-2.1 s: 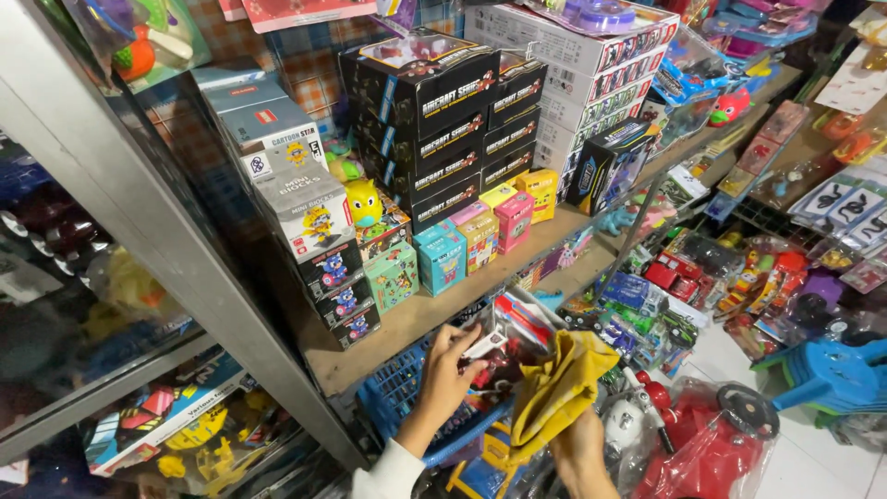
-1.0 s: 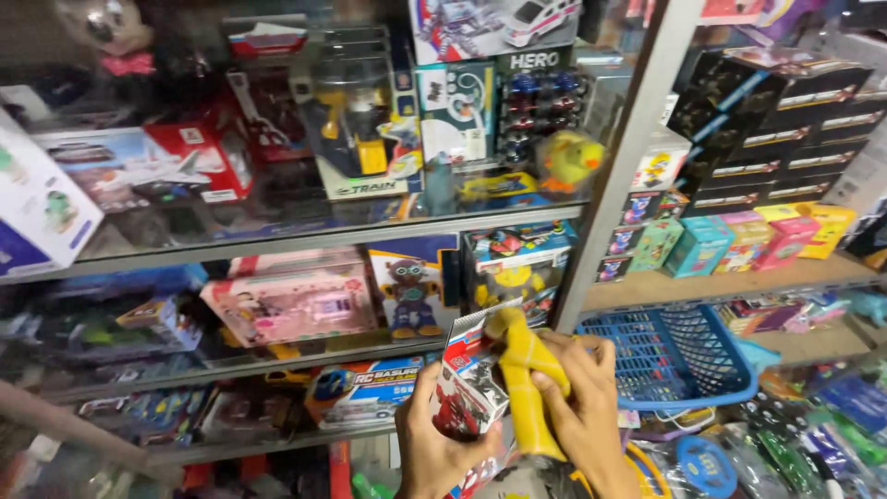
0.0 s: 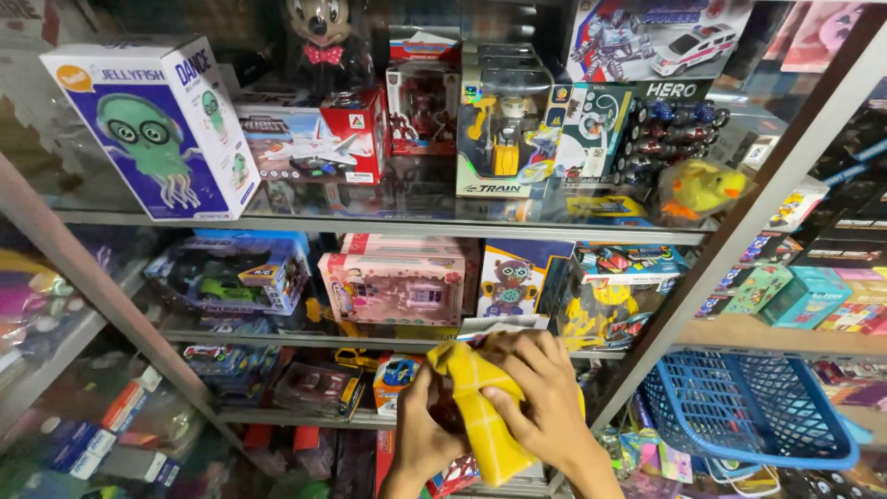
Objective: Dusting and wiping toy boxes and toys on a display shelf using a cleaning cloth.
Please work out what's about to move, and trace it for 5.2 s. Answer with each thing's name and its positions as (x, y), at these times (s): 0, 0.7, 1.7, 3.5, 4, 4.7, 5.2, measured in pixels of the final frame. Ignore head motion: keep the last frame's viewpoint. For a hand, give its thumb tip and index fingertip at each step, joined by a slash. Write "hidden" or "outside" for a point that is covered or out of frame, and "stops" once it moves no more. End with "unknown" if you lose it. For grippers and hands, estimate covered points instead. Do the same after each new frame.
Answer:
red and white robot toy box: (460, 416) (440, 406) (459, 449) (459, 445) (448, 416) (447, 399) (433, 386)
yellow checked cleaning cloth: (485, 409) (490, 401) (471, 419) (489, 379) (473, 391) (485, 374) (491, 391)
left hand: (491, 417)/(464, 357) (449, 430)/(420, 367) (464, 434)/(428, 368) (462, 426)/(437, 363) (472, 429)/(402, 337) (447, 407)/(382, 330) (431, 380)/(369, 339)
right hand: (486, 391)/(491, 358) (488, 383)/(494, 357) (460, 389)/(465, 368) (469, 479)/(483, 387) (446, 413)/(449, 343) (473, 389)/(484, 335) (472, 396)/(490, 362)

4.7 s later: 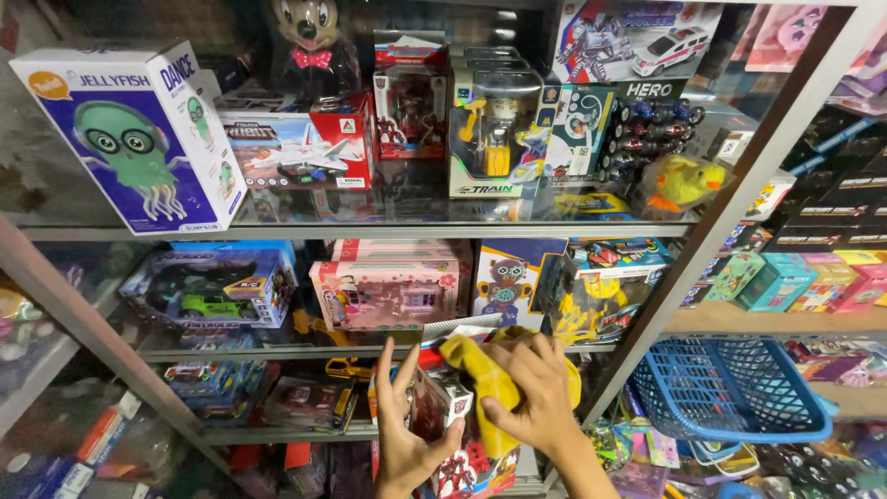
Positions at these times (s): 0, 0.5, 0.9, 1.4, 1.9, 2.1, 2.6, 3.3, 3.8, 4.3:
red and white robot toy box: (457, 413) (440, 400) (450, 362) (480, 406) (495, 382) (510, 386) (527, 405) (578, 410) (536, 375) (542, 392)
yellow checked cleaning cloth: (496, 385) (502, 403) (496, 410) (536, 388) (561, 389) (590, 347) (615, 369) (652, 379) (642, 418) (645, 408)
left hand: (458, 421)/(386, 345) (438, 394)/(371, 355) (446, 383)/(398, 338) (467, 404)/(433, 341) (465, 383)/(432, 313) (455, 365)/(445, 333) (463, 371)/(467, 349) (522, 371)/(515, 327) (476, 364)/(477, 338) (483, 379)/(475, 349)
right hand: (485, 401)/(493, 346) (482, 409)/(501, 372) (474, 421)/(479, 376) (519, 390)/(519, 342) (565, 391)/(578, 343) (591, 345)/(593, 300) (613, 365)/(611, 317) (652, 374)/(646, 334) (639, 404)/(628, 363) (640, 395)/(629, 354)

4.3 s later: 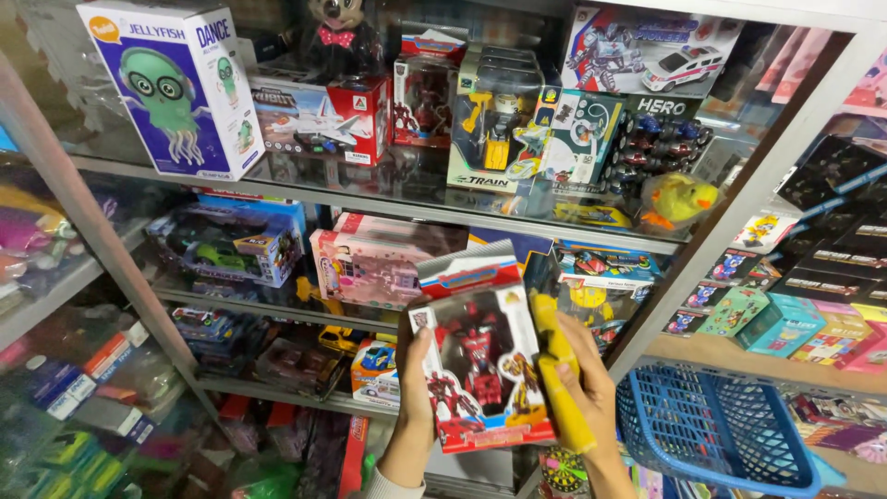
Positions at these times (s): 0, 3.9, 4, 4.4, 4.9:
red and white robot toy box: (480, 353) hidden (457, 405) (482, 413) (484, 421)
yellow checked cleaning cloth: (560, 371) (529, 392) (512, 404) (544, 386) (547, 399)
right hand: (557, 359)/(555, 322) (528, 381)/(529, 352) (514, 395)/(514, 365) (543, 375)/(546, 346) (551, 391)/(556, 357)

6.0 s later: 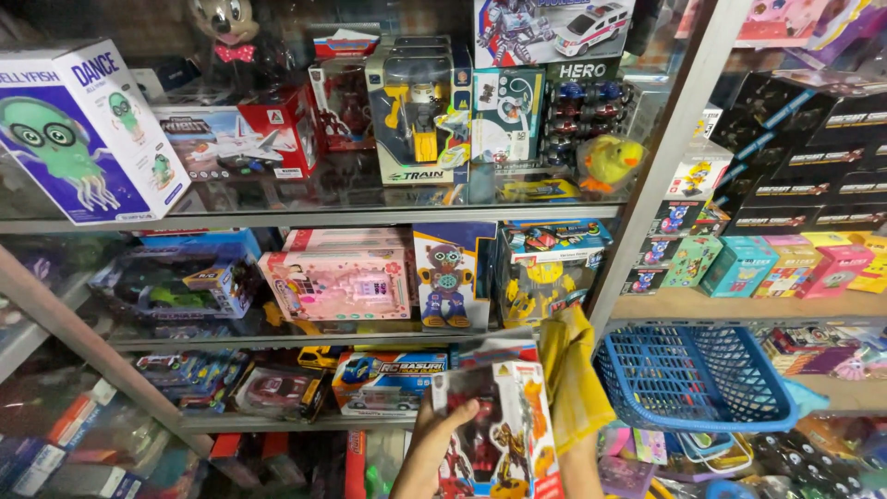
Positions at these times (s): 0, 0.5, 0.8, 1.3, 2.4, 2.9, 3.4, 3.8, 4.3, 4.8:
red and white robot toy box: (496, 423) (409, 383) (468, 423) (458, 411) (451, 398) (454, 420) (446, 406) (463, 417) (458, 411) (464, 408)
yellow checked cleaning cloth: (572, 377) (490, 422) (526, 400) (515, 411) (505, 400) (510, 402) (496, 400) (521, 391) (513, 382) (506, 387)
left hand: (471, 402)/(456, 376) (393, 375)/(364, 355) (446, 409)/(412, 368) (432, 400)/(404, 369) (436, 414)/(446, 400) (443, 431)/(446, 409) (438, 419)/(447, 402) (446, 427)/(452, 405) (445, 418)/(448, 393) (449, 408)/(459, 391)
right hand: (574, 407)/(568, 384) (495, 408)/(488, 377) (525, 385)/(521, 354) (521, 397)/(515, 364) (506, 402)/(515, 359) (511, 396)/(515, 361) (498, 389)/(500, 357) (520, 376)/(524, 344) (513, 375)/(517, 342) (506, 380)/(509, 346)

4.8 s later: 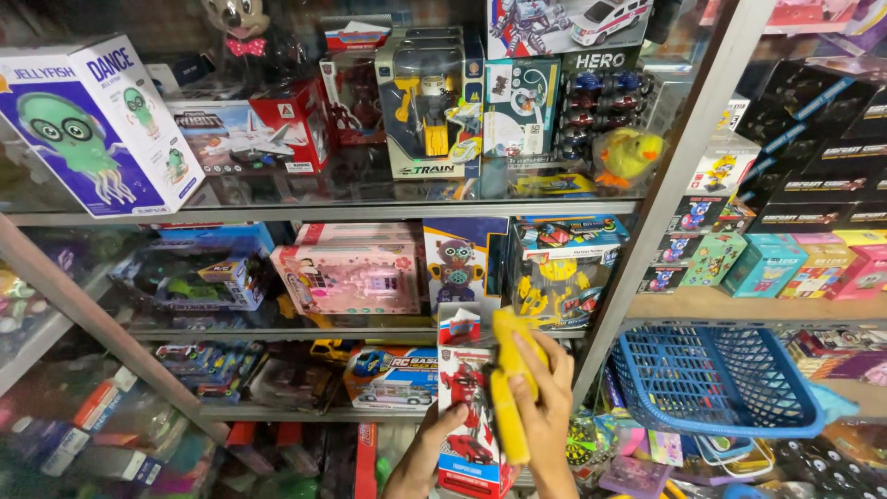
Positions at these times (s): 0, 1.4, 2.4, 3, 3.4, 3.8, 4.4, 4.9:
red and white robot toy box: (471, 402) (464, 404) (441, 382) (430, 376) (450, 380) (430, 363) (419, 376) (438, 411)
yellow checked cleaning cloth: (511, 383) (520, 379) (536, 405) (509, 419) (531, 415) (520, 414) (515, 399) (492, 386)
left hand: (456, 402)/(467, 385) (439, 411)/(450, 394) (418, 408)/(452, 379) (418, 400)/(466, 375) (433, 407)/(455, 382) (440, 386)/(453, 369) (415, 416)/(400, 390) (418, 397)/(410, 382)
right hand: (512, 376)/(516, 341) (519, 369)/(522, 340) (537, 404)/(558, 378) (513, 420)/(530, 391) (537, 391)/(541, 368) (533, 404)/(539, 378) (524, 387)/(521, 361) (496, 385)/(490, 351)

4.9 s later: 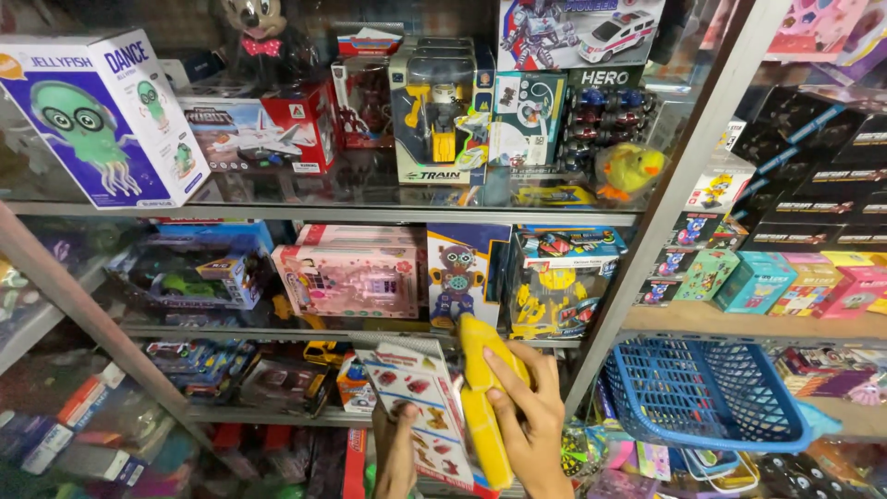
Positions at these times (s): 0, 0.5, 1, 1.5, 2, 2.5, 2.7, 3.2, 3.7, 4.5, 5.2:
red and white robot toy box: (430, 416) (429, 401) (406, 386) (419, 405) (438, 414) (398, 374) (447, 412) (406, 377) (440, 389) (457, 419) (449, 423)
yellow checked cleaning cloth: (488, 391) (493, 399) (471, 407) (476, 402) (504, 400) (480, 415) (512, 395) (470, 413) (485, 393) (503, 380) (489, 389)
left hand: (411, 401)/(402, 386) (416, 393)/(420, 389) (391, 374)/(395, 369) (403, 386)/(410, 388) (425, 403)/(427, 402) (381, 371)/(377, 361) (433, 398)/(424, 386) (406, 376)/(397, 368) (431, 407)/(409, 377) (488, 465)/(439, 389) (492, 454)/(439, 394)
right hand: (492, 390)/(487, 355) (500, 398)/(499, 365) (475, 412)/(473, 379) (482, 397)/(479, 364) (507, 392)/(510, 361) (483, 405)/(480, 373) (515, 384)/(518, 356) (481, 406)/(479, 375) (492, 390)/(488, 358) (502, 383)/(499, 347) (492, 398)/(487, 364)

